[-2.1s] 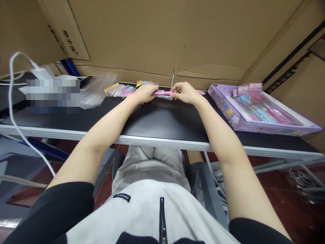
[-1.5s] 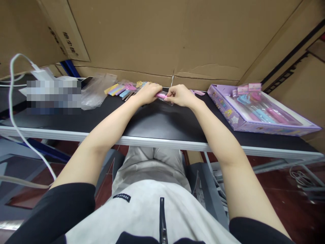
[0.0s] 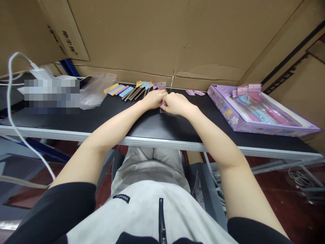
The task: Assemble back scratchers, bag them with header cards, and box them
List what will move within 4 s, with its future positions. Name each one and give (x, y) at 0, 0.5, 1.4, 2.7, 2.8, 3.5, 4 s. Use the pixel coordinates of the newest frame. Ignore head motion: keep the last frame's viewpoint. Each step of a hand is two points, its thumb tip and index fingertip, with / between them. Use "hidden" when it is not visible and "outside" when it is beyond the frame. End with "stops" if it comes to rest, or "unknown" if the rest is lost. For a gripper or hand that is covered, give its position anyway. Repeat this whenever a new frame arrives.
left hand: (161, 101)/(165, 100) (159, 104)/(165, 103) (162, 103)/(165, 105) (163, 103)/(165, 102) (163, 103)/(165, 102) (162, 103)/(166, 103) (153, 104)/(165, 103)
right hand: (164, 105)/(164, 104) (162, 107)/(162, 106) (161, 108)/(163, 112) (197, 95)/(203, 91) (199, 95)/(203, 91) (203, 85)/(207, 84) unknown

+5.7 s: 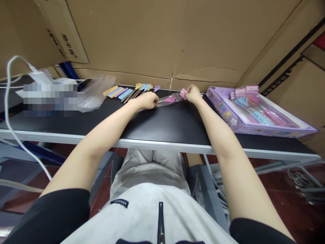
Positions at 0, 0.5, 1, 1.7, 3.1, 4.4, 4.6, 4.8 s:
pink back scratcher in clear bag: (160, 102) (152, 103) (150, 105) stops
left hand: (151, 104)/(156, 107) (171, 103)/(170, 95) (178, 104)/(174, 94) (177, 106)/(176, 95) (177, 99)/(175, 96) (170, 95)/(172, 95) stops
right hand: (186, 95)/(184, 93) (184, 96)/(187, 92) (183, 93)/(187, 91) (182, 93)/(186, 91) (183, 92)/(185, 91) (181, 93)/(181, 88) stops

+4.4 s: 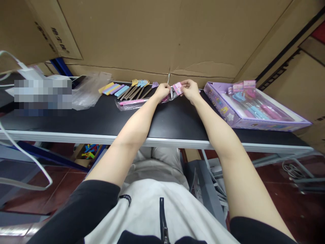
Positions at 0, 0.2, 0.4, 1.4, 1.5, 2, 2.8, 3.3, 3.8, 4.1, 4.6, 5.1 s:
pink back scratcher in clear bag: (146, 101) (146, 101) (147, 101) (147, 101) (148, 101) (148, 100) (148, 99) (148, 99) (148, 100) (149, 100) (152, 99) (161, 99)
left hand: (167, 91)/(170, 91) (167, 92)/(170, 91) (168, 91)/(171, 91) (176, 92)/(174, 90) (178, 99)/(175, 91) (174, 101)/(174, 90) (174, 99)/(174, 84) (178, 100)/(175, 82) (173, 102)/(174, 88) (173, 100)/(174, 87) (174, 100)/(172, 84) (171, 95)/(167, 92)
right hand: (179, 89)/(179, 84) (178, 88)/(179, 83) (177, 90)/(179, 84) (177, 90)/(181, 88) (176, 90)/(182, 88) (176, 89)/(180, 88) (173, 86)/(178, 89) (173, 90)/(179, 89) (171, 91)/(179, 91) (173, 91)/(177, 91) (178, 90)/(180, 91) (185, 88)/(185, 89)

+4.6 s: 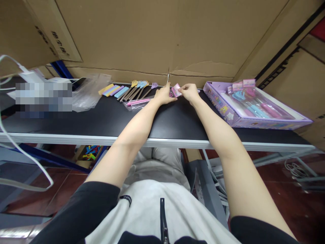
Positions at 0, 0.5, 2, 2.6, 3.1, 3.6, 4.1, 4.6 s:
pink back scratcher in clear bag: (152, 100) (161, 99) (153, 78) (137, 63) (143, 73) (141, 76) (135, 72) (140, 86)
pink header card: (176, 90) (183, 90) (131, 44) (97, 40) (104, 66) (103, 66) (99, 60) (116, 72)
left hand: (174, 100)/(171, 84) (171, 96)/(167, 92) (150, 66)/(146, 66) (125, 50)/(123, 56) (127, 62)/(123, 72) (125, 68)/(122, 72) (122, 63)/(121, 68) (132, 78)/(132, 79)
right hand: (177, 90)/(179, 91) (185, 88)/(185, 89) (158, 99)/(164, 98) (160, 77)/(168, 81) (167, 72)/(176, 79) (167, 76)/(175, 82) (163, 80)/(169, 84) (157, 100)/(157, 85)

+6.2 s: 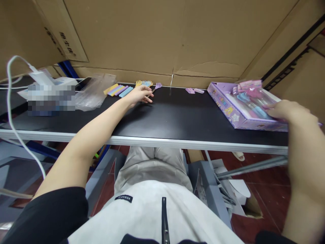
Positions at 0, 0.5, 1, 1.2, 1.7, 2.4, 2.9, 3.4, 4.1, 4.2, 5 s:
pink back scratcher in clear bag: (252, 93) (263, 103) stops
pink header card: (231, 76) (249, 85) stops
light blue handle grip: (126, 91) (126, 91) (126, 91) (126, 91) (126, 91) (126, 88) (126, 88) (128, 87) (141, 87) (142, 87) (145, 87)
metal rod with blue claw: hidden hidden hidden hidden (139, 93) (139, 93) (137, 95) (146, 85) (174, 90) (175, 90) (178, 89)
left hand: (155, 93)/(150, 91) (155, 99)/(155, 103) (155, 99)/(159, 99) (146, 91)/(150, 90) (128, 88)/(122, 77) (128, 94)/(127, 94) (127, 95)/(126, 95) (130, 88)/(124, 89) (140, 89)/(141, 84) stops

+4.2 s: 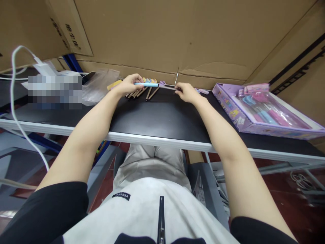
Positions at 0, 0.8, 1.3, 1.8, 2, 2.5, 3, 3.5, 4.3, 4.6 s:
light blue handle grip: (146, 85) (149, 84) (150, 84) (154, 85) (156, 87) (160, 88) (155, 85) (157, 86) (164, 90) (166, 91)
metal rod with blue claw: (179, 89) (183, 88) (181, 86) (180, 87) (180, 88) (180, 87) (182, 84) (182, 84) (184, 78) (185, 79)
left hand: (144, 87)/(146, 82) (146, 87)/(146, 83) (147, 88)/(146, 84) (152, 89)/(149, 84) (154, 90)/(151, 86) (159, 91)/(156, 87) (154, 87)/(151, 84) (156, 88)/(153, 85) (162, 99)/(162, 96) (163, 97)/(162, 97)
right hand: (175, 90)/(172, 90) (175, 91)/(175, 90) (176, 88)/(174, 89) (173, 89)/(172, 92) (171, 90)/(169, 92) (169, 89)/(166, 92) (177, 84)/(176, 89) (176, 84)/(175, 90) (177, 81)/(169, 83) (182, 77)/(175, 81)

